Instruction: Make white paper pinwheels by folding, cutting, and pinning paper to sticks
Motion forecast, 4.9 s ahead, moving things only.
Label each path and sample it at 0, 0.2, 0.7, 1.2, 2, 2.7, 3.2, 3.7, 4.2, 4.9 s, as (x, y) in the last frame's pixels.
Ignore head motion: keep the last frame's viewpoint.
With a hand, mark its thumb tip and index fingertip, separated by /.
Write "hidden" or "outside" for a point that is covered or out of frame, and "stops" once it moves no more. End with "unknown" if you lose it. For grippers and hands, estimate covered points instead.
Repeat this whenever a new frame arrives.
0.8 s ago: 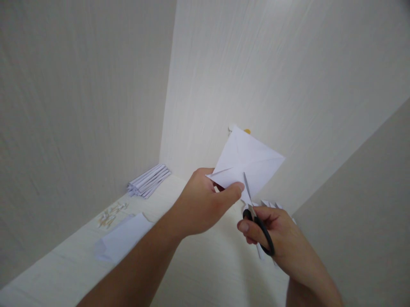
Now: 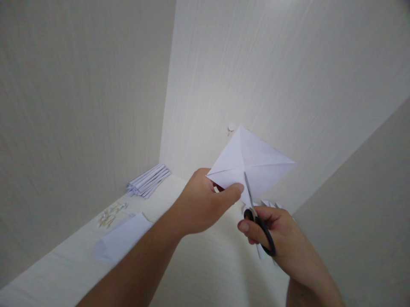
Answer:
creased white paper square: (246, 165) (246, 165) (246, 165) (246, 164) (245, 162) (221, 205) (189, 287) (186, 283) (223, 231) (245, 192)
black-handled scissors: (253, 212) (253, 212) (253, 212) (253, 212) (252, 218) (228, 247) (225, 268) stops
left hand: (240, 186)/(232, 200) (240, 186)/(232, 200) (242, 186)/(233, 201) (242, 186)/(233, 202) (241, 183)/(235, 198) (221, 223)/(214, 237) outside outside/(186, 289) (226, 246)/(217, 254) (240, 167)/(238, 181)
right hand: (234, 222)/(251, 236) (233, 221)/(250, 236) (233, 219)/(248, 236) (233, 219)/(248, 235) (231, 227)/(251, 241) (231, 265)/(232, 271) (228, 295)/(234, 284) outside/(238, 290) (237, 228)/(234, 225) (262, 200)/(256, 197)

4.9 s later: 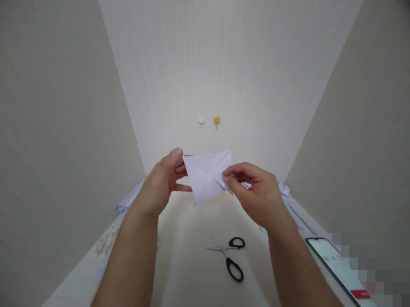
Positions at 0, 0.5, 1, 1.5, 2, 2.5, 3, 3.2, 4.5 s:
left hand: (188, 153)/(201, 167) (207, 174)/(209, 173) (204, 168)/(205, 166) (203, 169)/(205, 164) (203, 167)/(204, 162) (202, 166)/(202, 161) (202, 166)/(201, 160) (203, 165)/(202, 159) (204, 165)/(204, 162)
right hand: (228, 177)/(223, 176) (223, 180)/(220, 178) (232, 197)/(225, 196) (228, 194)/(228, 192) (229, 195)/(229, 194) (230, 195)/(228, 194) (229, 192)/(229, 187) (228, 192)/(229, 188) (227, 188)/(240, 184)

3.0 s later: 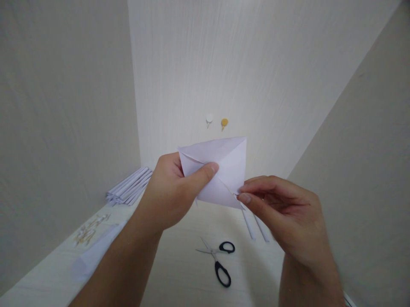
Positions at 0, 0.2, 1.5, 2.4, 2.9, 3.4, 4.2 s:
creased white paper square: (217, 171) (217, 170) (218, 170) (230, 170) (218, 169) (219, 172) (220, 174)
left hand: (219, 165)/(214, 159) (219, 165)/(215, 159) (221, 165)/(217, 162) (224, 169)/(220, 158) (221, 170)/(216, 161) (222, 171)/(218, 164) (224, 175)/(218, 168)
right hand: (240, 197)/(243, 192) (240, 197)/(243, 193) (239, 192)/(254, 190) (253, 178)/(265, 165) (254, 187)/(257, 172) (249, 195)/(246, 191) (247, 189)/(248, 183)

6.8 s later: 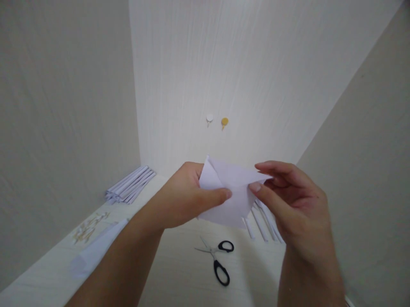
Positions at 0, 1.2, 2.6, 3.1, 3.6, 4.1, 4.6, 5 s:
creased white paper square: (229, 190) (221, 167) (223, 166) stops
left hand: (233, 192)/(233, 190) (225, 166)/(223, 162) (227, 168)/(224, 163) (228, 167)/(223, 165) (227, 168)/(224, 163) (228, 167)/(224, 160) stops
right hand: (252, 184)/(261, 165) (254, 193)/(256, 172) (245, 189)/(249, 187) (249, 183)/(249, 185) (245, 183)/(246, 180) (246, 183)/(248, 175) (248, 184)/(252, 179) (248, 184)/(253, 181)

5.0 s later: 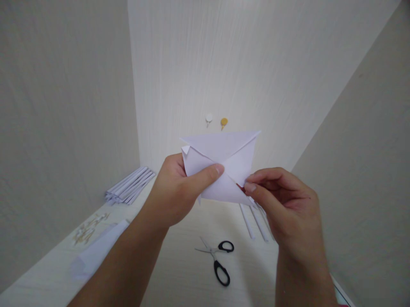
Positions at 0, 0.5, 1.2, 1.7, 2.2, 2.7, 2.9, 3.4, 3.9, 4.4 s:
creased white paper square: (223, 166) (230, 197) (190, 272) (189, 269) (192, 249) (193, 231) (193, 228) (198, 226) (199, 238) (204, 220)
left hand: (227, 166)/(222, 160) (234, 202)/(226, 196) (192, 284)/(187, 268) (194, 284)/(187, 265) (195, 258)/(190, 248) (196, 237)/(192, 230) (196, 229)/(193, 224) (200, 226)/(200, 221) (200, 242)/(199, 235) (205, 224)/(204, 219)
right hand: (246, 184)/(250, 181) (256, 221)/(268, 209) (208, 278)/(206, 272) (202, 274)/(202, 260) (200, 259)/(202, 246) (200, 239)/(200, 236) (196, 242)/(203, 236) (209, 232)/(215, 227) (214, 232)/(217, 226) (218, 225)/(219, 223)

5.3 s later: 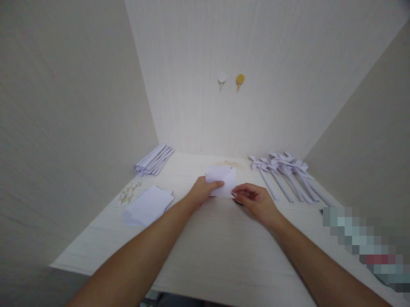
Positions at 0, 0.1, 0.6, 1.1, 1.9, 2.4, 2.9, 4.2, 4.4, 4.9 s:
right hand: (233, 196)/(232, 193) (232, 197)/(232, 194) (231, 195)/(232, 194) (232, 193)/(235, 194) (235, 191)/(239, 190) (235, 191)/(239, 190) stops

